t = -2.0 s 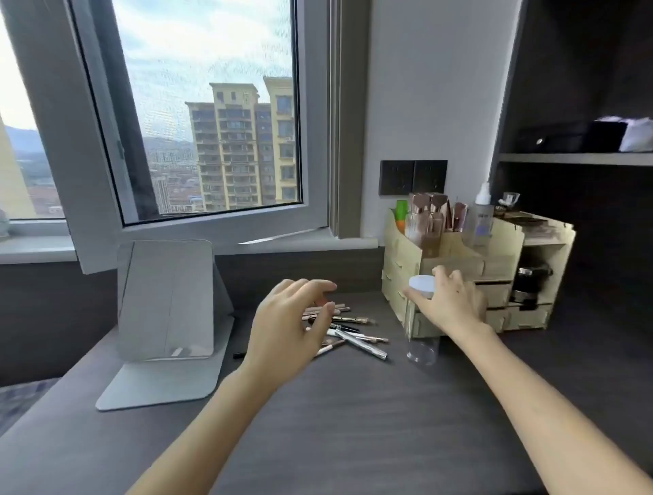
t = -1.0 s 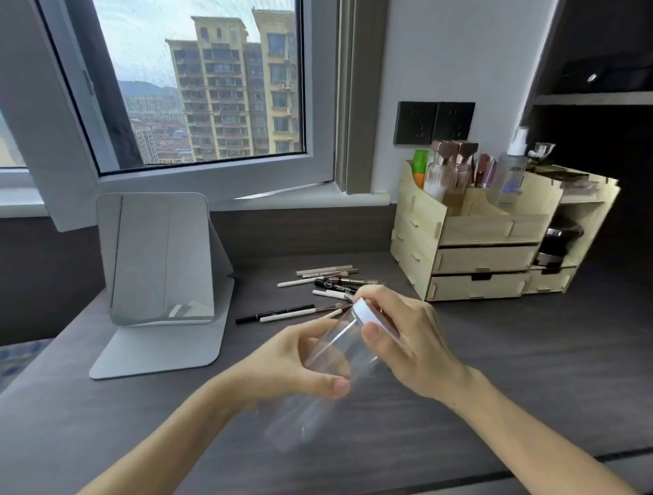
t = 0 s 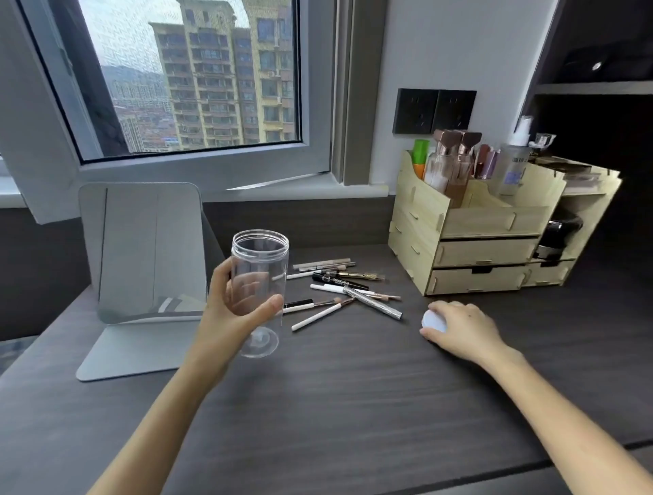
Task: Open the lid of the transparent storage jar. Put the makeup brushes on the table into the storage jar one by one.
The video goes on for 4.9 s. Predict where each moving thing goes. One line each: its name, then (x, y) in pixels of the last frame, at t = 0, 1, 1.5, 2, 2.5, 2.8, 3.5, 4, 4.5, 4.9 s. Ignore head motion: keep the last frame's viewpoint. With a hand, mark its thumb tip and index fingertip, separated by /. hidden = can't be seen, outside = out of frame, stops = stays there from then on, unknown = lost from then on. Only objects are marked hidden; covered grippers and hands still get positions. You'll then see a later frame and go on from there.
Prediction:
transparent storage jar: (259, 294) (269, 300) (269, 305) (264, 296) (256, 293) (262, 299) (263, 301) (230, 280) (234, 281) (239, 284)
thick silver makeup pen: (373, 303) (287, 305) (269, 317) (260, 309) (255, 306) (259, 308) (253, 319) (242, 293) (244, 294) (245, 297)
short black makeup tube: (339, 281) (339, 281) (339, 281) (339, 281) (318, 229) (283, 287) (258, 313) (232, 303) (229, 308) (230, 311)
long black makeup pencil: (298, 303) (298, 303) (298, 303) (298, 303) (298, 303) (298, 303) (298, 303) (298, 303) (277, 301) (294, 273)
left hand: (287, 303)/(253, 259) (277, 320)/(263, 272) (273, 326)/(267, 277) (269, 323)/(253, 272) (264, 320)/(247, 267) (270, 315)/(255, 271) (270, 315)/(256, 272) (249, 300)/(210, 260) (250, 303)/(213, 261) (254, 304)/(219, 261)
right hand: (420, 328)/(430, 304) (295, 305)/(312, 307) (324, 282)/(316, 290) (341, 272)/(345, 274) (327, 235)/(326, 236) (301, 287)/(282, 280) (285, 309)/(266, 300) (300, 291)/(303, 292) (303, 298)/(299, 296) (323, 274)/(317, 274)

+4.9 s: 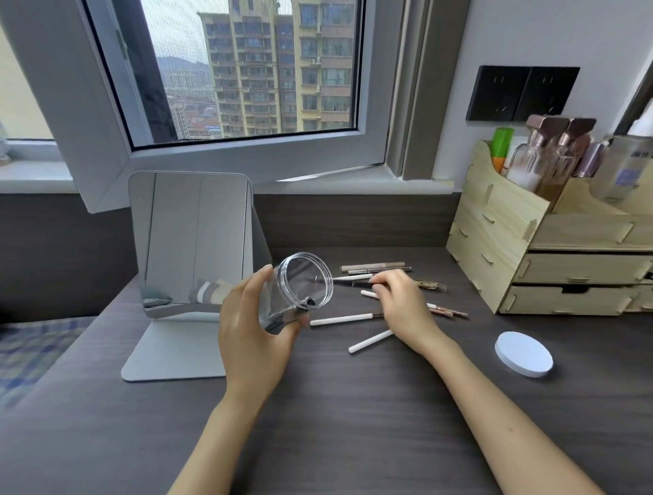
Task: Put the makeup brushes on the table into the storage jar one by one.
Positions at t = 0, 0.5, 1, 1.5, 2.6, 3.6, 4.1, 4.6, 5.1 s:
transparent storage jar: (291, 292) (300, 300) (304, 301) (312, 307) (309, 308) (299, 297) (307, 305) (299, 298) (302, 299)
thick silver makeup pen: (298, 308) (303, 319) hidden hidden hidden (300, 318) (306, 328) hidden hidden
short black makeup tube: (281, 322) (290, 323) (295, 321) (304, 330) hidden hidden hidden hidden hidden
long black makeup pencil: (352, 283) (362, 286) (320, 315) (340, 340) hidden (330, 317) (338, 323) (314, 306) (319, 314)
white makeup brush: (371, 341) (371, 341) (371, 341) (429, 390) (314, 334) (292, 324) (300, 331) (293, 323) (297, 326)
white makeup brush: (349, 318) (349, 318) (349, 318) (349, 318) hidden (418, 267) (321, 310) (307, 302) (310, 304)
black and gold makeup tube: (428, 286) (428, 286) (428, 286) (428, 286) (428, 286) (428, 286) (428, 286) (428, 286) (404, 264)
left hand: (306, 315)/(271, 266) (308, 322)/(288, 271) (311, 324)/(292, 273) (318, 330)/(300, 280) (325, 326)/(305, 277) (310, 321)/(285, 271) (317, 327)/(300, 277) (310, 321)/(287, 272) (312, 322)/(292, 272)
right hand: (379, 282)/(371, 281) (388, 274)/(384, 273) (376, 300)/(365, 303) (437, 384)/(435, 384) (328, 316)/(325, 329) (472, 265)/(463, 264) (346, 297)/(348, 301) (421, 283)/(422, 275) (425, 275)/(418, 276)

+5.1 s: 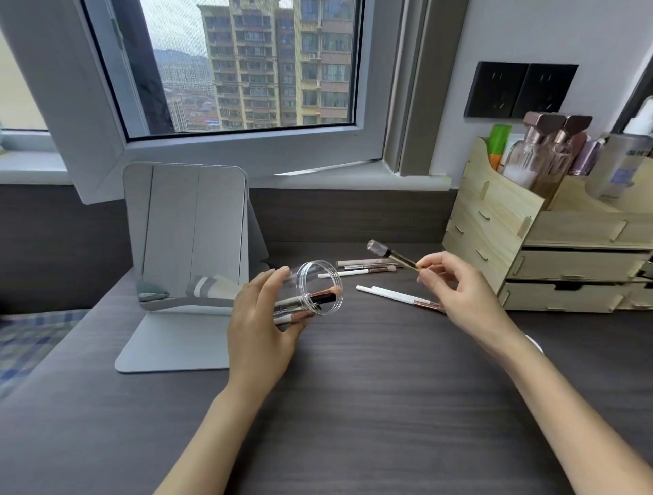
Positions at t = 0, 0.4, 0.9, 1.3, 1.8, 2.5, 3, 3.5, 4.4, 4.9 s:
long black makeup pencil: (308, 302) (307, 301) (305, 299) (304, 298) (310, 300) (310, 301) (313, 306) (317, 306) stops
black and gold makeup tube: (396, 256) (313, 315) (297, 311) (282, 302) (278, 297) (277, 300) (288, 311) (291, 315) (299, 310) (292, 309)
pale pink makeup pencil: (363, 262) (363, 262) (363, 262) (363, 262) (363, 262) (378, 247) (356, 262) (337, 283) (311, 298) (307, 298)
thin silver makeup pencil: (371, 266) (371, 266) (371, 266) (371, 266) (371, 266) (371, 266) (371, 266) (371, 266) (371, 266) (400, 234)
left hand: (306, 316)/(286, 266) (321, 317)/(300, 271) (315, 319)/(296, 270) (302, 315)/(280, 264) (308, 316)/(284, 265) (309, 314)/(286, 267) (313, 319)/(293, 270) stops
right hand: (419, 270)/(413, 271) (331, 308)/(338, 308) (332, 305)/(316, 296) (397, 259)/(390, 250) (381, 261)/(376, 254) (392, 245)/(389, 248) (387, 263)/(385, 265) (352, 277)/(372, 270) (408, 273)/(409, 270) (434, 258)/(428, 256)

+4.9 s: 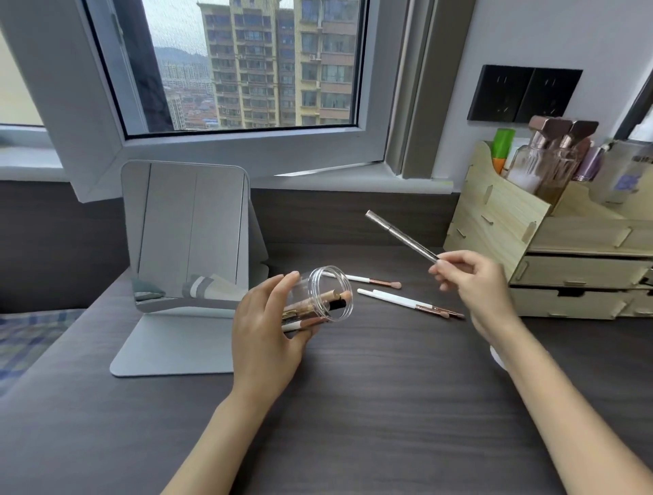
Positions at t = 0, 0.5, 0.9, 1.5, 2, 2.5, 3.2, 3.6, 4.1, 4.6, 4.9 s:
transparent storage jar: (307, 301) (293, 293) (307, 304) (310, 303) (312, 305) (315, 309) (311, 302) (309, 302) (313, 307) (306, 301) (307, 301)
white makeup brush: (299, 325) (286, 318) (300, 327) hidden hidden hidden hidden hidden hidden hidden hidden
thin silver makeup pencil: (405, 239) (344, 285) (322, 308) (315, 310) (318, 312) hidden hidden hidden hidden hidden hidden
white makeup brush: (402, 303) (402, 303) (402, 303) (402, 303) (408, 314) (402, 309) (324, 311) (321, 312) hidden hidden hidden
white makeup brush: (417, 303) (417, 303) (417, 303) (417, 303) (417, 303) (417, 303) (417, 303) (433, 304) (340, 310) (310, 300) (309, 300)
left hand: (318, 323)/(297, 273) (305, 318)/(280, 267) (326, 323)/(302, 272) (320, 326)/(301, 272) (322, 328)/(305, 273) (326, 332)/(308, 278) (321, 328)/(302, 272) (321, 327)/(299, 272) (328, 324)/(303, 277) (317, 325)/(295, 273) (320, 325)/(298, 274)
right hand: (437, 262)/(432, 260) (396, 279)/(392, 276) (334, 301)/(338, 300) (434, 309)/(436, 305) (434, 315)/(438, 319) (394, 291)/(398, 292) (426, 307)/(429, 301) (458, 282)/(451, 284) (369, 275)/(377, 282) (386, 277)/(387, 270) (397, 269)/(398, 272)

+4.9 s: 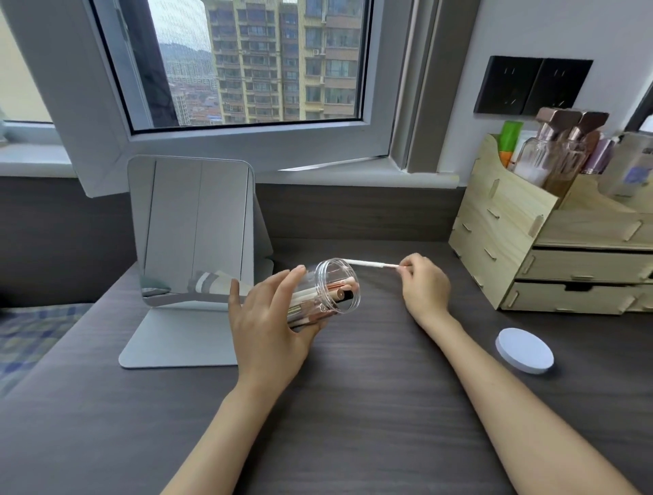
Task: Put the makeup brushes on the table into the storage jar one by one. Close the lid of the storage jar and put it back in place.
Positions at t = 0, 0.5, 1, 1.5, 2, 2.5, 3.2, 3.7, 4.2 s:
transparent storage jar: (312, 295) (316, 299) (316, 303) (327, 309) (329, 313) (325, 317) (323, 316) (321, 316) (571, 191)
white jar lid: (524, 350) (524, 350) (524, 350) (512, 346) (387, 311) (375, 306) (365, 302) (358, 293) outside
white makeup brush: (374, 264) hidden (325, 318) (355, 326) (361, 329) hidden hidden hidden hidden
left hand: (325, 318)/(303, 268) (330, 321)/(308, 270) (330, 324)/(310, 272) (337, 327)/(319, 277) (346, 329)/(324, 278) (344, 338)/(330, 279) (345, 333)/(324, 276) (344, 333)/(318, 278) (391, 269)/(360, 216)
right hand: (401, 264)/(402, 267) (431, 252)/(416, 258) (380, 284)/(365, 284) (498, 350)/(518, 317) (386, 310)/(382, 276) (365, 323)/(357, 266) (352, 321)/(343, 257) (330, 293)/(341, 264) (595, 163)/outside

